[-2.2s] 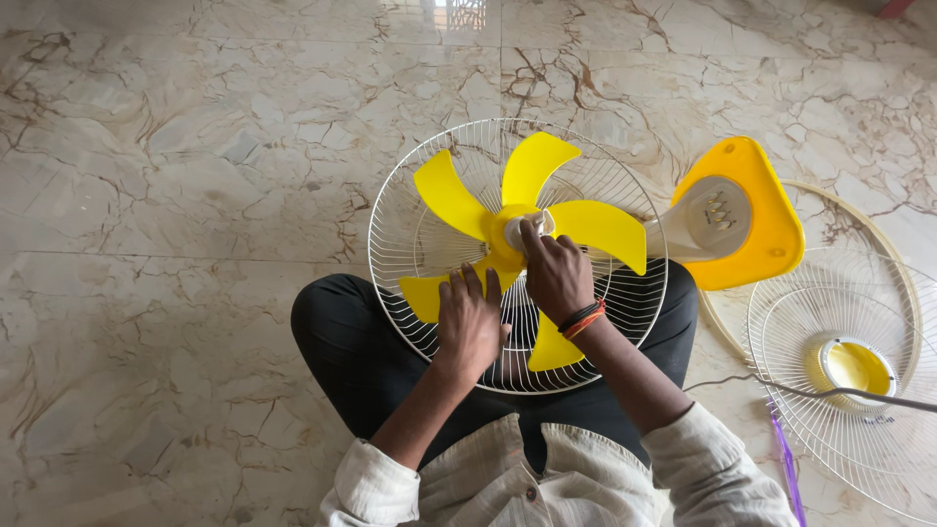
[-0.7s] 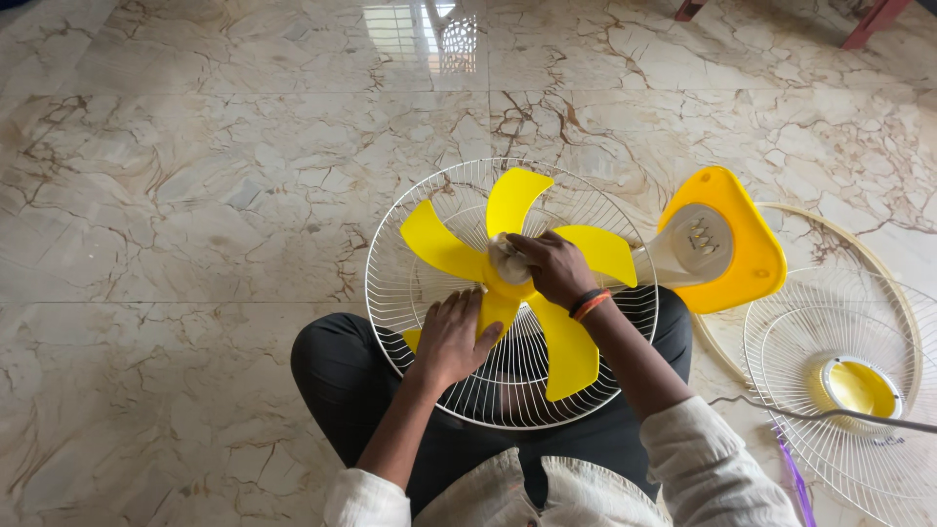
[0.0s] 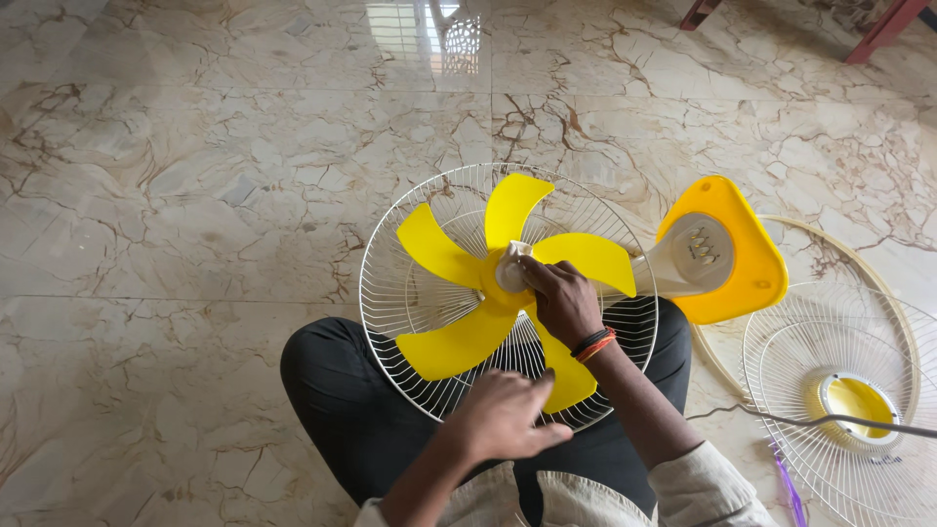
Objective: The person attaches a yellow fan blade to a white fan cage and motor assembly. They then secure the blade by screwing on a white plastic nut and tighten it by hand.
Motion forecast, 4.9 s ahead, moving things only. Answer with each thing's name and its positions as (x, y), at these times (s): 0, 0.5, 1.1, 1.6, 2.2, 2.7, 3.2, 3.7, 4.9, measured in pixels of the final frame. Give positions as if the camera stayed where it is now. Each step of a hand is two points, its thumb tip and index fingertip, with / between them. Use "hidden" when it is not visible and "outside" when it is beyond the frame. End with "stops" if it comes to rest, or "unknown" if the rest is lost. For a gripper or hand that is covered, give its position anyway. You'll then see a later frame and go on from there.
white cleaning cloth: (517, 255) (511, 261) (519, 258) (511, 258) (517, 248) (505, 262) (516, 288) (483, 249) (510, 278)
left hand: (564, 430)/(541, 370) (494, 351)/(463, 299) (608, 459)/(593, 390) (503, 351)/(467, 298) (625, 426)/(617, 358) (496, 354)/(463, 297) (564, 422)/(547, 354) (507, 342)/(487, 301) (464, 321)/(451, 279)
right hand: (535, 284)/(520, 261) (540, 279)/(517, 251) (534, 285)/(522, 261) (539, 275)/(514, 251) (531, 277)/(518, 251) (533, 272)/(509, 252) (520, 294)/(508, 268) (499, 272)/(484, 256) (514, 316)/(504, 279)

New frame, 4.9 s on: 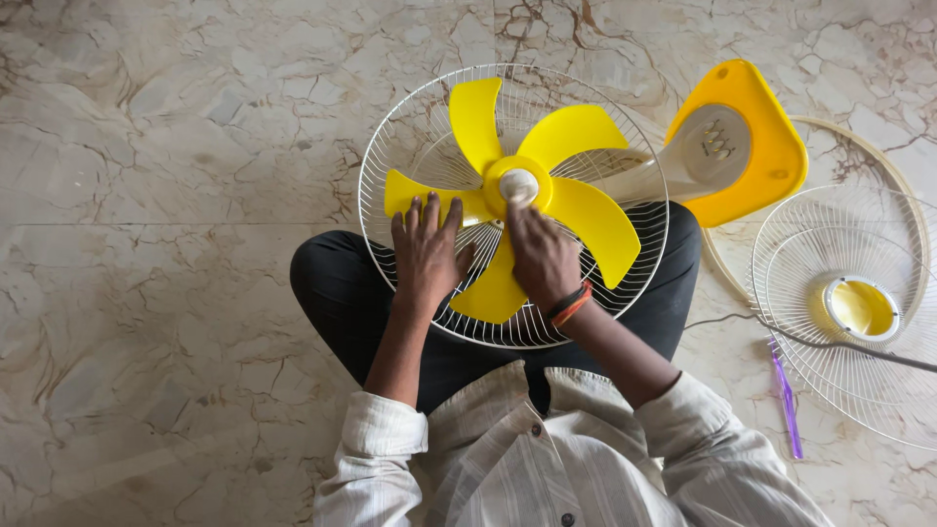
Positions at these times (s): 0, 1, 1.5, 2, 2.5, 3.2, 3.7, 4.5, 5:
white cleaning cloth: (520, 199) (493, 204) (521, 159) (492, 175) (528, 168) (487, 186) (527, 180) (552, 240) (552, 260)
left hand: (470, 247)/(454, 202) (474, 251)/(460, 204) (475, 251)/(460, 205) (478, 251)/(461, 204) (475, 251)/(459, 205) (477, 252)/(459, 206) (476, 252)/(458, 207) (544, 226)/(527, 193) (542, 187)/(536, 200)
right hand: (524, 241)/(512, 201) (521, 215)/(503, 206) (540, 175)/(537, 160) (518, 187)/(511, 167) (529, 208)/(528, 184) (493, 191)/(500, 189) (511, 224)/(502, 221) (567, 217)/(559, 216) (539, 270)/(531, 258)

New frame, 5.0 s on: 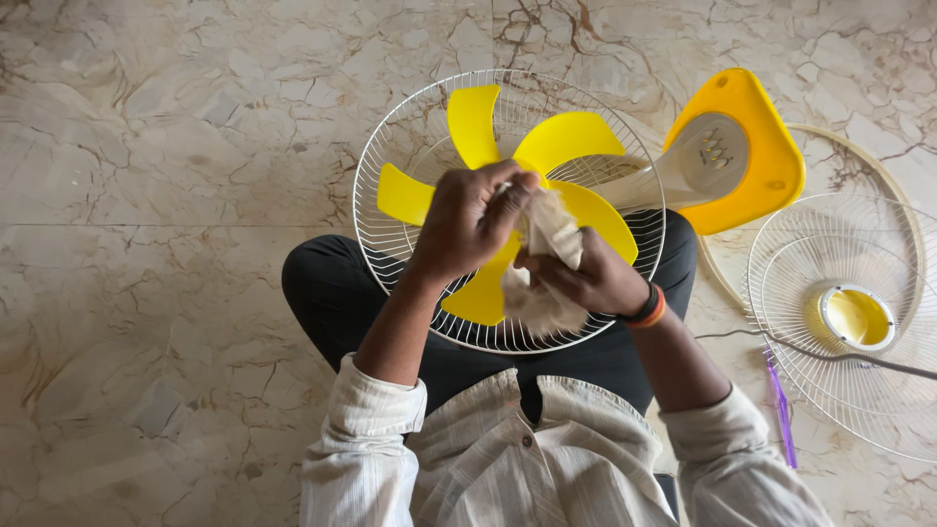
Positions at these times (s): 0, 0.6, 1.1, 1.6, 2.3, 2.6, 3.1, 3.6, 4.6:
white cleaning cloth: (546, 261) (539, 224) (560, 272) (551, 269) (555, 275) (557, 259) (528, 252) (551, 283) (543, 255)
left hand: (537, 189)/(531, 200) (541, 241)/(517, 258) (534, 248)/(545, 224) (535, 240)/(541, 221) (513, 231)/(516, 222) (514, 230)/(526, 229) (518, 230)/(524, 218) (524, 258)/(523, 232) (525, 234)/(519, 230)
right hand: (533, 271)/(526, 258) (539, 244)/(532, 218) (558, 272)/(542, 258) (557, 236)/(547, 232) (556, 261)/(542, 260) (562, 240)/(567, 230) (548, 282)/(530, 237) (550, 282)/(546, 257) (551, 250)/(543, 229)

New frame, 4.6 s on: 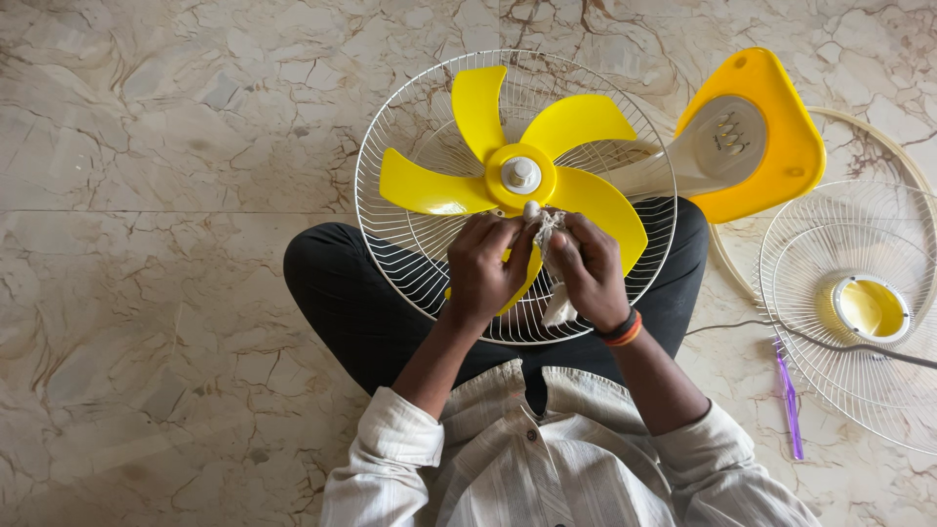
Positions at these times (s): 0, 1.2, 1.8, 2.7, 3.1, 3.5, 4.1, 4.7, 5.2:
white cleaning cloth: (550, 249) (549, 261) (559, 243) (557, 225) (561, 210) (543, 244) (555, 230) (563, 197) (530, 156)
left hand: (531, 228)/(525, 224) (543, 220)/(534, 209) (547, 235)/(558, 205) (547, 222)/(538, 205) (549, 219)/(546, 191) (536, 248)/(536, 232) (546, 237)/(558, 222) (538, 206)/(514, 184) (507, 219)/(477, 187)
right hand: (558, 244)/(549, 222) (556, 227)/(547, 213) (574, 208)/(564, 200) (553, 220)/(553, 205) (550, 228)/(541, 227) (553, 264)/(542, 253) (571, 227)/(560, 210) (572, 186)/(564, 189) (535, 156)/(536, 149)

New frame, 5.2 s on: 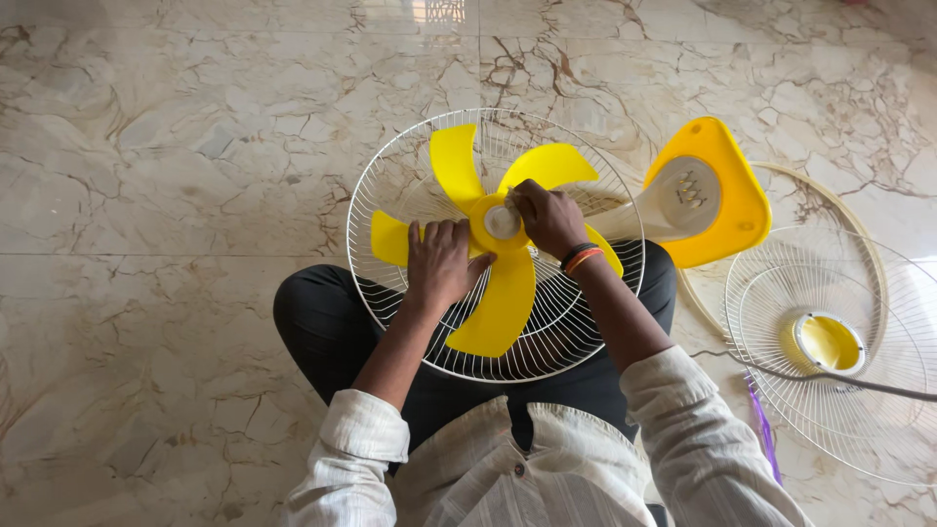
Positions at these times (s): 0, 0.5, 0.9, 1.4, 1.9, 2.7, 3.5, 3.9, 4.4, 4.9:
left hand: (493, 259)/(464, 228) (498, 257)/(465, 232) (502, 258)/(466, 234) (498, 259)/(465, 234) (499, 256)/(465, 235) (532, 281)/(484, 258) (489, 217)/(481, 196) (482, 221)/(468, 219) (486, 231)/(464, 232) (483, 244)/(466, 243)
right hand: (518, 201)/(519, 194) (523, 212)/(524, 203) (513, 193)/(517, 189) (511, 200)/(518, 199) (513, 205)/(519, 202) (515, 220)/(521, 211) (514, 215)/(504, 197) (517, 215)/(510, 200) (517, 211)/(512, 199) (527, 218)/(526, 208)

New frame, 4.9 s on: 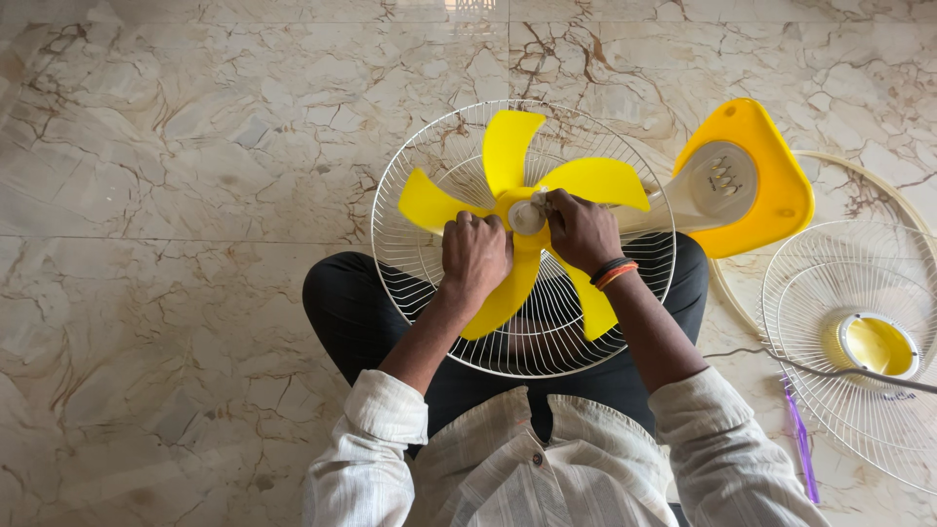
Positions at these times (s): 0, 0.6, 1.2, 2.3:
left hand: (504, 238)/(487, 237) (597, 313)/(564, 283) (577, 321)/(575, 276) (625, 345)/(613, 283)

